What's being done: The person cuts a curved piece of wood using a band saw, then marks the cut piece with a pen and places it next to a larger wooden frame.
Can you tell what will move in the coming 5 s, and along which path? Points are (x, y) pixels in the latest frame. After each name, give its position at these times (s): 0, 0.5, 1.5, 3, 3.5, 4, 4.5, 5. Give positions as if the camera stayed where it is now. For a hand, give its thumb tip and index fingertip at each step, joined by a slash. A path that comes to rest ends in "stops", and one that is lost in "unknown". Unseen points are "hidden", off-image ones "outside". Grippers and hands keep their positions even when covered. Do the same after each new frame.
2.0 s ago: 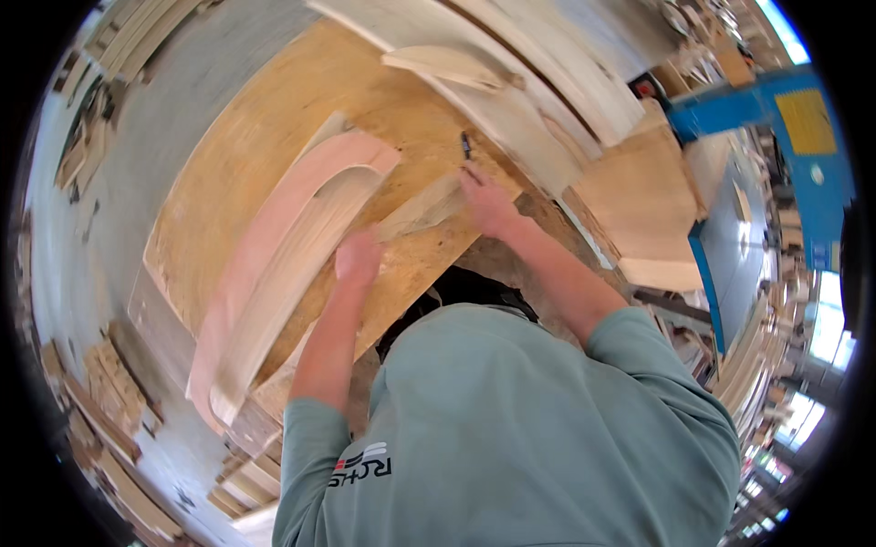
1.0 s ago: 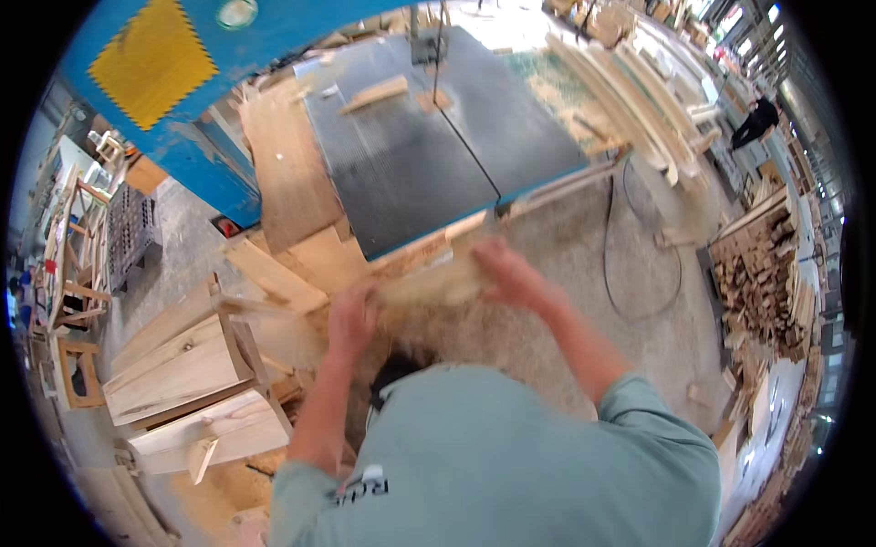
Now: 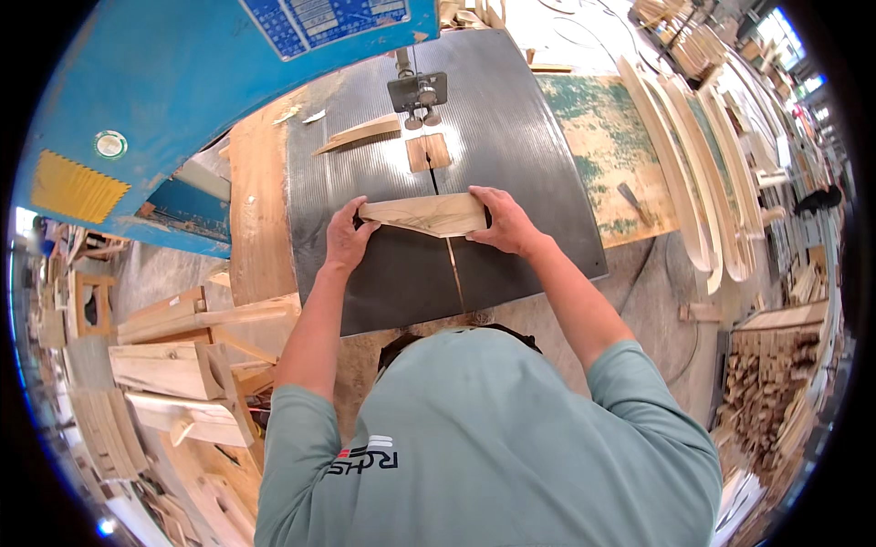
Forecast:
short shaped pale wood piece: (427, 215) (435, 223) (435, 235) (432, 207) stops
left hand: (375, 223)/(363, 200) (383, 214)/(369, 199) (449, 299)/(410, 239) (447, 266)/(411, 213) stops
right hand: (472, 235)/(472, 188) (474, 262)/(484, 213) (451, 299)/(452, 233) (440, 265)/(447, 208) stops

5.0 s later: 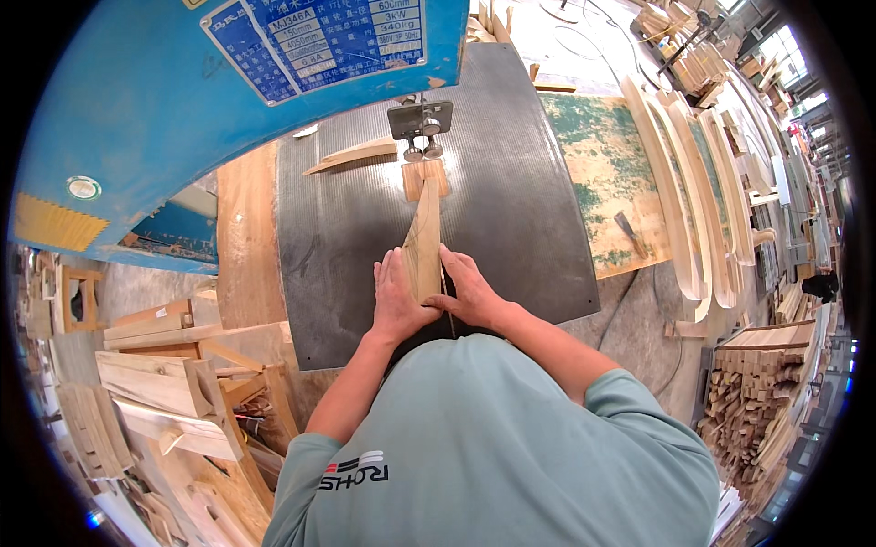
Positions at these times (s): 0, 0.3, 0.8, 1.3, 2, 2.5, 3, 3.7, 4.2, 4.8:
short shaped pale wood piece: (424, 242) (425, 240) (426, 240) (428, 233) (448, 217) (426, 230) (425, 239) (426, 232) (430, 223) (434, 217)
right hand: (433, 301)/(440, 243) (433, 302)/(440, 244) (435, 300)/(442, 240) (439, 289)/(442, 239) (468, 255)/(467, 216) (441, 284)/(441, 259) (437, 301)/(447, 245) (444, 293)/(448, 236) (453, 282)/(453, 226) (460, 269)/(455, 214)

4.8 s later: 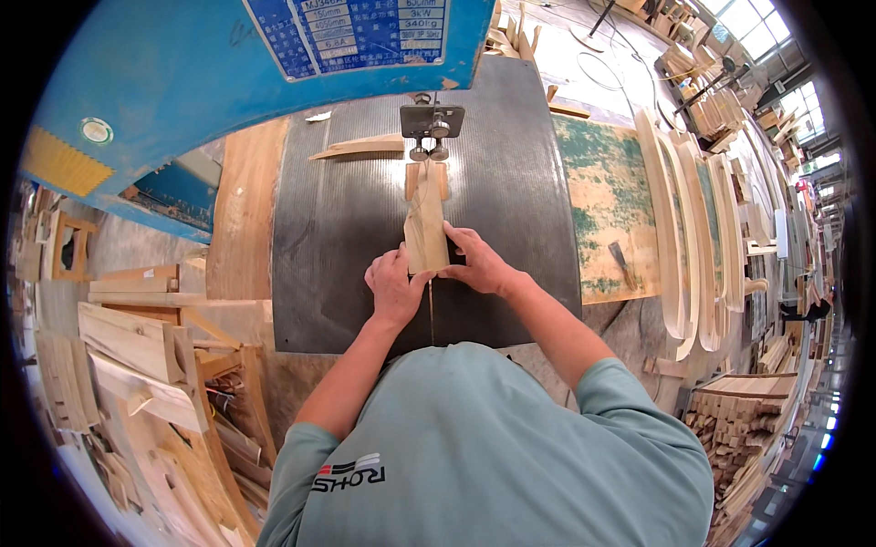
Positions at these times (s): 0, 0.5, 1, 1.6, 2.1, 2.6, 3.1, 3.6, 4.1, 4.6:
short shaped pale wood piece: (426, 222) (431, 218) (433, 216) (436, 208) (438, 204) (441, 198) (442, 191) (441, 184) (498, 191) (419, 334)
left hand: (428, 273)/(406, 245) (441, 265)/(417, 241) (424, 276)/(421, 249) (375, 250)/(377, 230) (355, 185)/(373, 159) (370, 171)/(404, 148) (370, 170)/(397, 147) (363, 176)/(389, 149) (328, 200)/(335, 169) (333, 357)/(323, 337)
right hand: (444, 274)/(446, 222) (456, 264)/(451, 212) (431, 274)/(457, 223) (440, 255)/(465, 210) (446, 250)/(465, 204) (456, 245)/(469, 197) (466, 232)/(469, 184) (471, 219)/(467, 174) (520, 238)/(529, 195) (472, 368)/(461, 322)

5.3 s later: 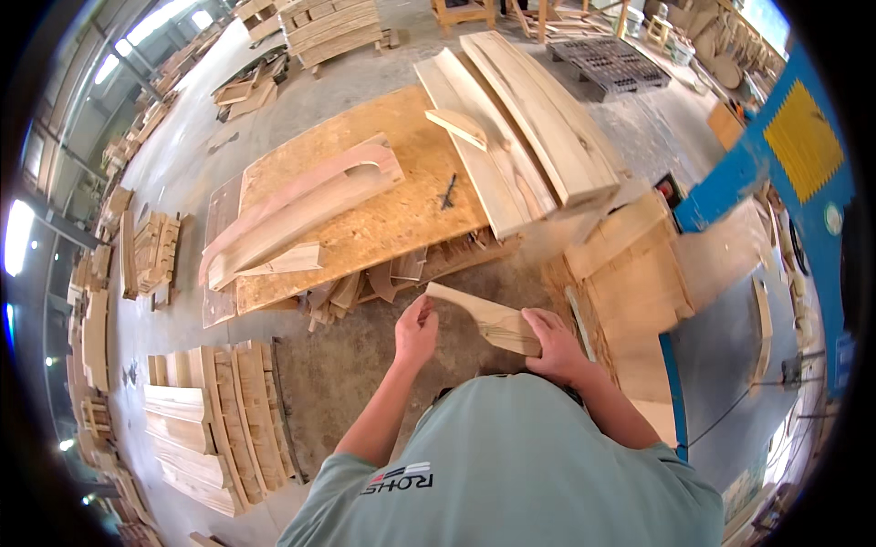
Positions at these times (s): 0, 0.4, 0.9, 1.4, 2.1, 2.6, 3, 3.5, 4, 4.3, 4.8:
short shaped pale wood piece: (486, 316) (416, 249) (399, 202) (405, 202) (403, 199) (405, 194) (403, 192) (408, 185) stops
long curved pinkish template: (285, 198) (285, 198) (295, 197) (305, 193) (305, 192) (307, 193) stops
left hand: (434, 312)/(429, 294) (372, 271)/(363, 259) (341, 193)/(334, 166) (347, 187)/(347, 166) (345, 189)/(347, 167) (345, 191)/(347, 167) stops
right hand: (532, 357)/(528, 310) (458, 264)/(440, 229) (423, 221)/(421, 191) (427, 218)/(427, 190) (425, 200)/(421, 177) (430, 192)/(419, 172) stops

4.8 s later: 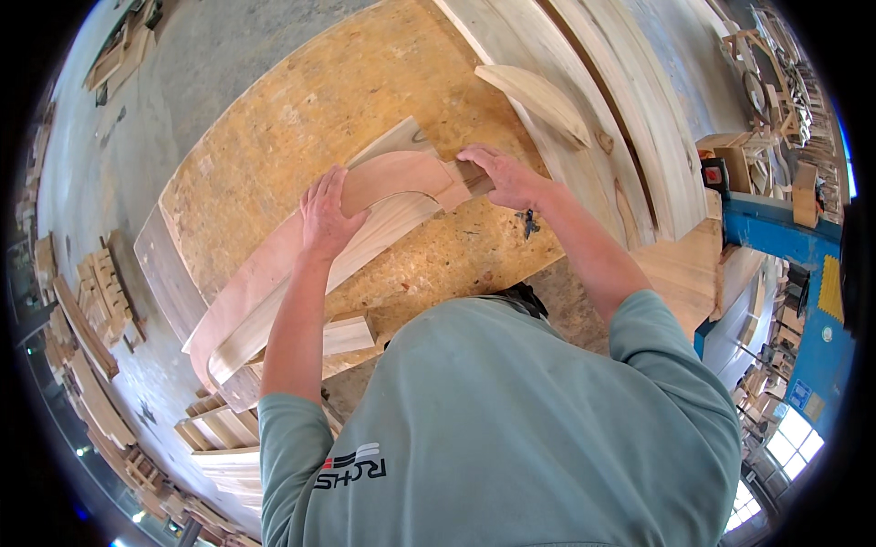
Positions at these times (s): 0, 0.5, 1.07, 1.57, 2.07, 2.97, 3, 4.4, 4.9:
black pen: hidden (531, 198) (536, 198) (533, 201) (511, 187) (502, 179) (501, 179) (535, 186) (524, 196)
left hand: (363, 211)/(343, 169) (356, 211)/(330, 171) (300, 337)/(285, 333) (330, 336)/(319, 326) (351, 277)/(327, 257) (368, 213)/(349, 167) stops
right hand: (496, 189)/(463, 157) (527, 210)/(535, 190) (532, 204)/(543, 191) (525, 207)/(528, 201) (498, 177)/(498, 189) (483, 181)/(483, 186) (483, 181)/(483, 186) (526, 162)/(525, 189) (514, 172)/(512, 202)

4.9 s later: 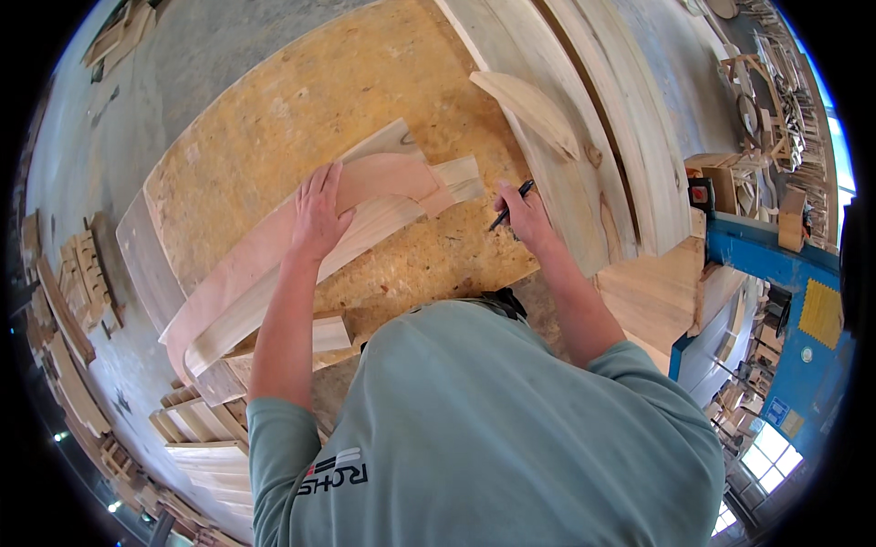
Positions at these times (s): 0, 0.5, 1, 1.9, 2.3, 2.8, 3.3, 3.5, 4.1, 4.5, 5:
short shaped pale wood piece: (443, 185) (445, 183) (454, 184) (545, 289) (575, 354) (626, 410) (682, 382) (688, 371) (703, 356) stops
long curved pinkish template: (279, 227) (278, 227) (281, 230) (339, 238) (339, 238) (339, 238) hidden hidden hidden hidden hidden
black pen: (511, 205) (505, 191) (506, 196) (581, 330) (589, 385) (627, 432) (681, 402) (687, 392) (705, 377) stops
left hand: (350, 210)/(337, 161) (350, 209)/(337, 161) (346, 208)/(335, 159) (439, 244)/(446, 199) (561, 333)/(575, 329) (635, 396)/(642, 394) (689, 364)/(696, 363) (696, 351)/(703, 349) (706, 336)/(712, 332) stops
right hand: (502, 180)/(498, 209) (483, 185)/(486, 200) (478, 183)/(482, 193) (572, 317)/(564, 321) (584, 380)/(577, 371) (611, 433)/(639, 423) (671, 400)/(688, 396) (678, 391)/(693, 385) (695, 378)/(708, 370) stops

